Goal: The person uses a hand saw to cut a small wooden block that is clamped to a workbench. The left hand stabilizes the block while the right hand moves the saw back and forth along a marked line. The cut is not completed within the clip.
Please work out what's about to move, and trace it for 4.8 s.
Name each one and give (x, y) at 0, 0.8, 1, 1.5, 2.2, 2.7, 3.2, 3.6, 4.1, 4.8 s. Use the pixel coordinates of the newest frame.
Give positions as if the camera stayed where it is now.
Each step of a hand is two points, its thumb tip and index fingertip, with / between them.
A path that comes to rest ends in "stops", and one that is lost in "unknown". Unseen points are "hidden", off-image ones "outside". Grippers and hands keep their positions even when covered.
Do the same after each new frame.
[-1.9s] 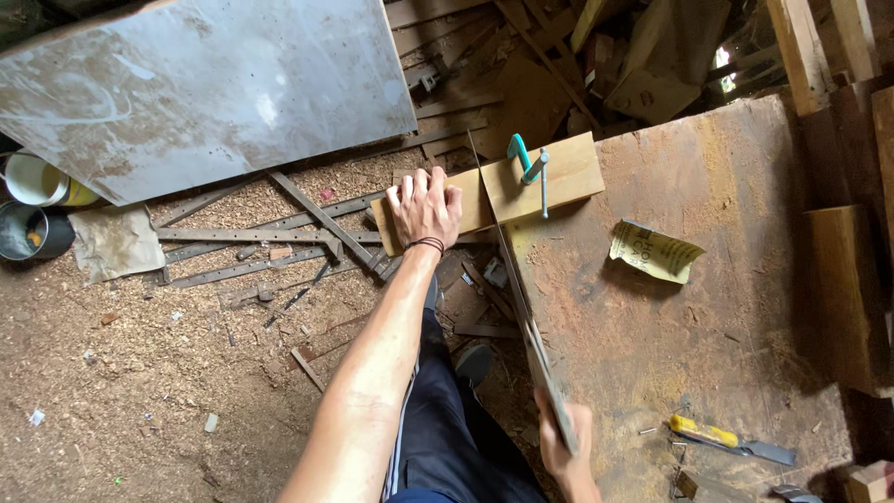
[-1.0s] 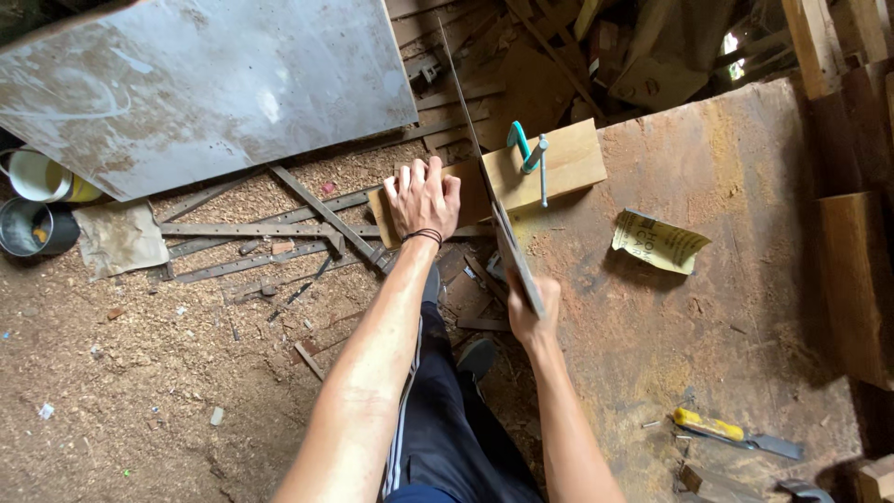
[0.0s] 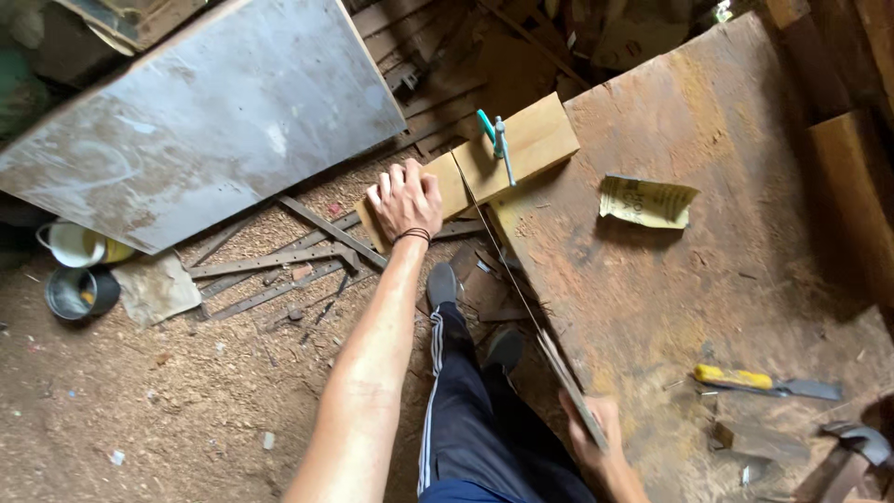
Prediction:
hand saw with wooden handle: (524, 300) (477, 231) (483, 234) (466, 199) (480, 221) (471, 206) (478, 207) (519, 301) (491, 239) (502, 250)
right hand: (557, 383)/(574, 410) (515, 334)/(528, 360) (523, 338)/(536, 365) (505, 294)/(518, 317) (517, 324)/(530, 345) (512, 310)/(526, 337) (515, 317)/(531, 339) (553, 400)/(563, 424) (537, 346)/(542, 362) (539, 350)/(551, 372)

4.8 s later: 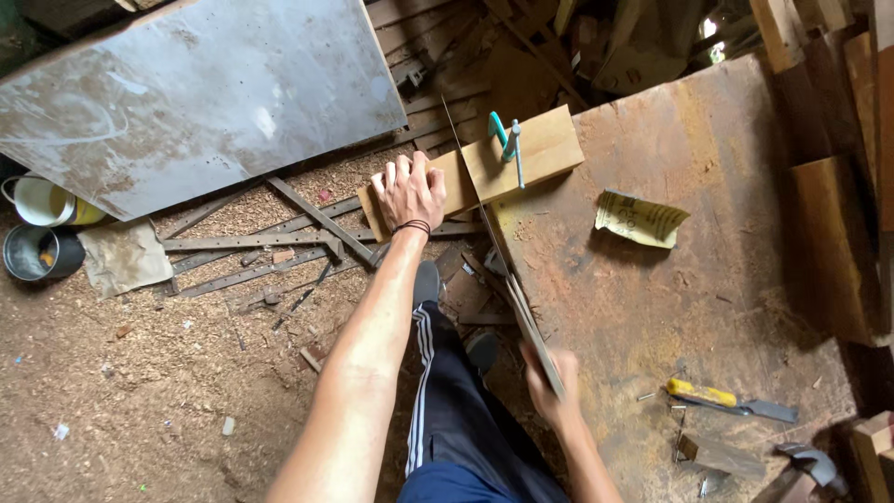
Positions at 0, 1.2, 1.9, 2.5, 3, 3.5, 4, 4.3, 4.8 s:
hand saw with wooden handle: (499, 249) (479, 184) (481, 192) (511, 241) (506, 248) (468, 176) (455, 154) (501, 243) (499, 249)
left hand: (429, 169)/(422, 165) (430, 171)/(424, 168) (434, 174)/(428, 172) (440, 179)/(433, 175) (437, 178)/(430, 175) (438, 181)/(429, 176) (434, 182)/(426, 177) (432, 186)/(426, 184) (431, 186)/(424, 184)
right hand: (528, 348)/(538, 370) (507, 281)/(511, 304) (514, 263)/(512, 273) (556, 325)/(550, 321) (544, 324)/(537, 303) (502, 243)/(496, 235) (480, 202)/(479, 203) (549, 330)/(537, 296) (546, 329)/(541, 314)

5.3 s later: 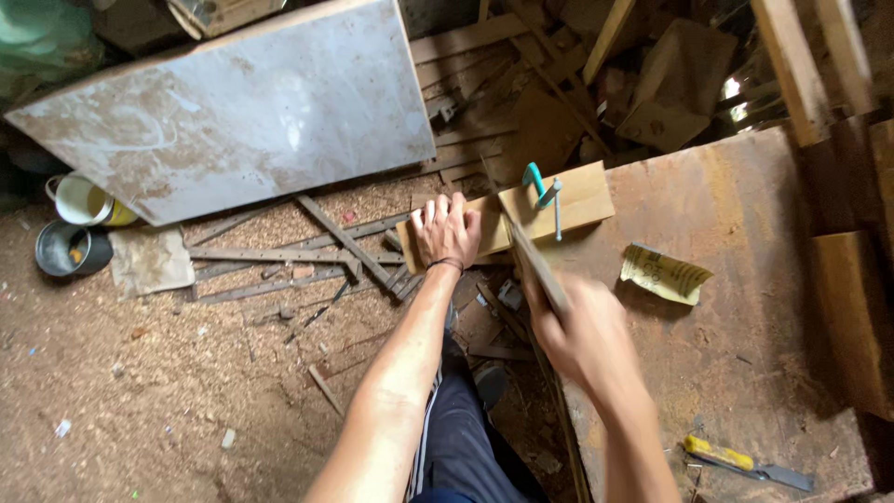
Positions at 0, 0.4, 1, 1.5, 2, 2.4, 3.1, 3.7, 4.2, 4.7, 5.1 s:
hand saw with wooden handle: (513, 231) (503, 205) (512, 222) (542, 295) (538, 315) (507, 227) (509, 231) (511, 232) (510, 237) (529, 293) (507, 226)
right hand: (541, 295)/(546, 308) (520, 261)/(522, 283) (536, 283)/(541, 306) (576, 391)/(571, 378) (566, 415)/(565, 404) (532, 332)/(536, 338) (531, 327)/(529, 337) (532, 328)/(532, 339) (533, 333)/(532, 351) (554, 395)/(551, 410) (531, 311)/(527, 325)

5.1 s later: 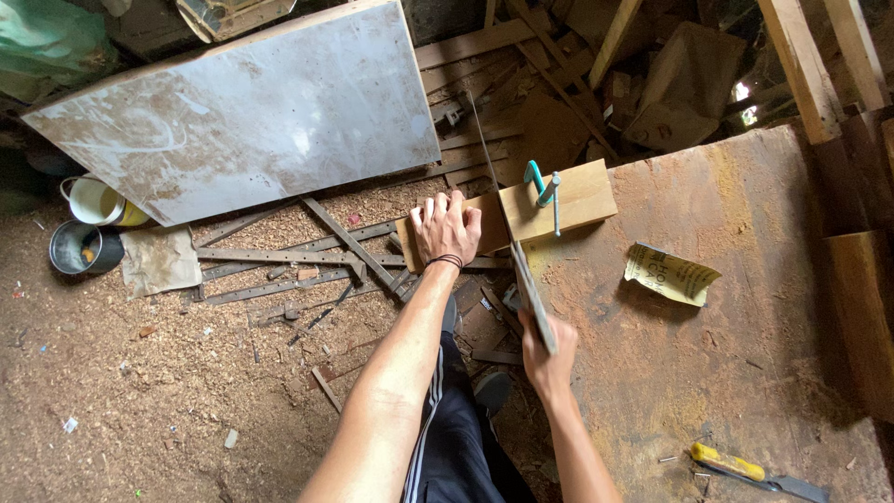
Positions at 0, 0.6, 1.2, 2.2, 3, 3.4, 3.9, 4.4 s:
hand saw with wooden handle: (507, 224) (525, 287) (536, 327) (507, 220) (532, 305) (504, 219) (512, 256) (536, 314)
right hand: (530, 309)/(526, 323) (545, 384)/(540, 405) (560, 424)/(558, 447) (528, 325)/(527, 339) (554, 401)/(548, 417) (526, 320)/(518, 331) (538, 363)/(538, 369) (557, 405)/(555, 411)

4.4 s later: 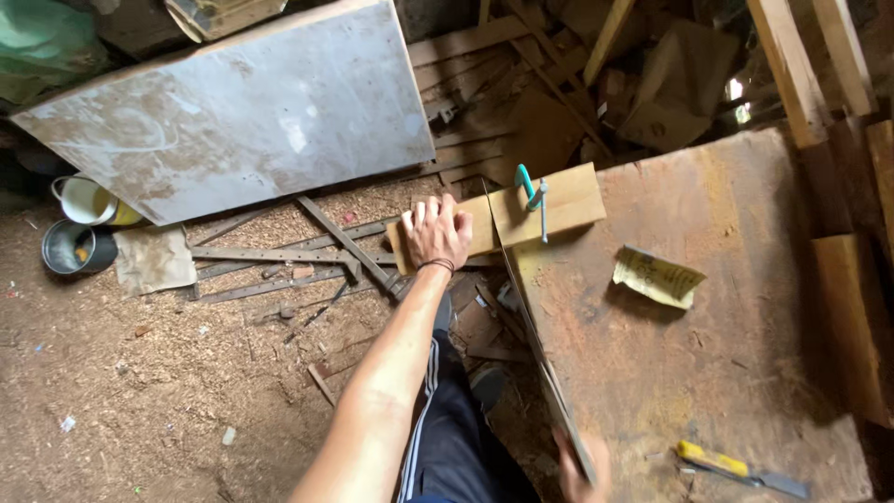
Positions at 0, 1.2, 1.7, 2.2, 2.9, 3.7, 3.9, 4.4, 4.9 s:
hand saw with wooden handle: (529, 324) (527, 351) (509, 284) (500, 255) (505, 264) (530, 323) (517, 287) (534, 320) (524, 310)
right hand: (551, 416)/(549, 422) (545, 434)/(545, 448) (529, 380)/(537, 402) (531, 357)/(525, 375) (531, 353)/(530, 371) (554, 422)/(552, 437) (552, 386)/(540, 400) (558, 404)/(551, 400) (546, 388)/(542, 396)

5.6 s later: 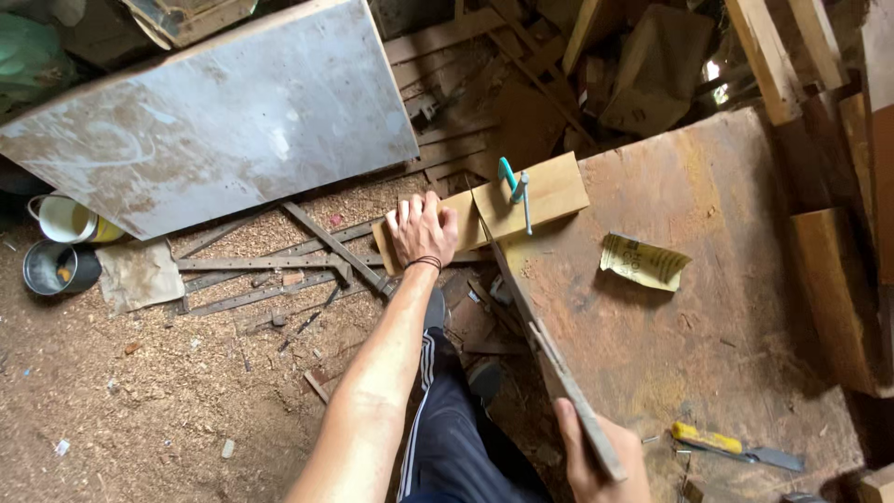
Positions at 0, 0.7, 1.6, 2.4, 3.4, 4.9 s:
hand saw with wooden handle: (528, 316) (526, 311) (529, 321) (518, 290) (508, 295) (509, 308)
right hand: (553, 388)/(553, 381) (548, 388)/(550, 410) (575, 417)/(577, 430) (553, 359)/(558, 398) (521, 342)/(537, 383) (536, 412)/(534, 421)

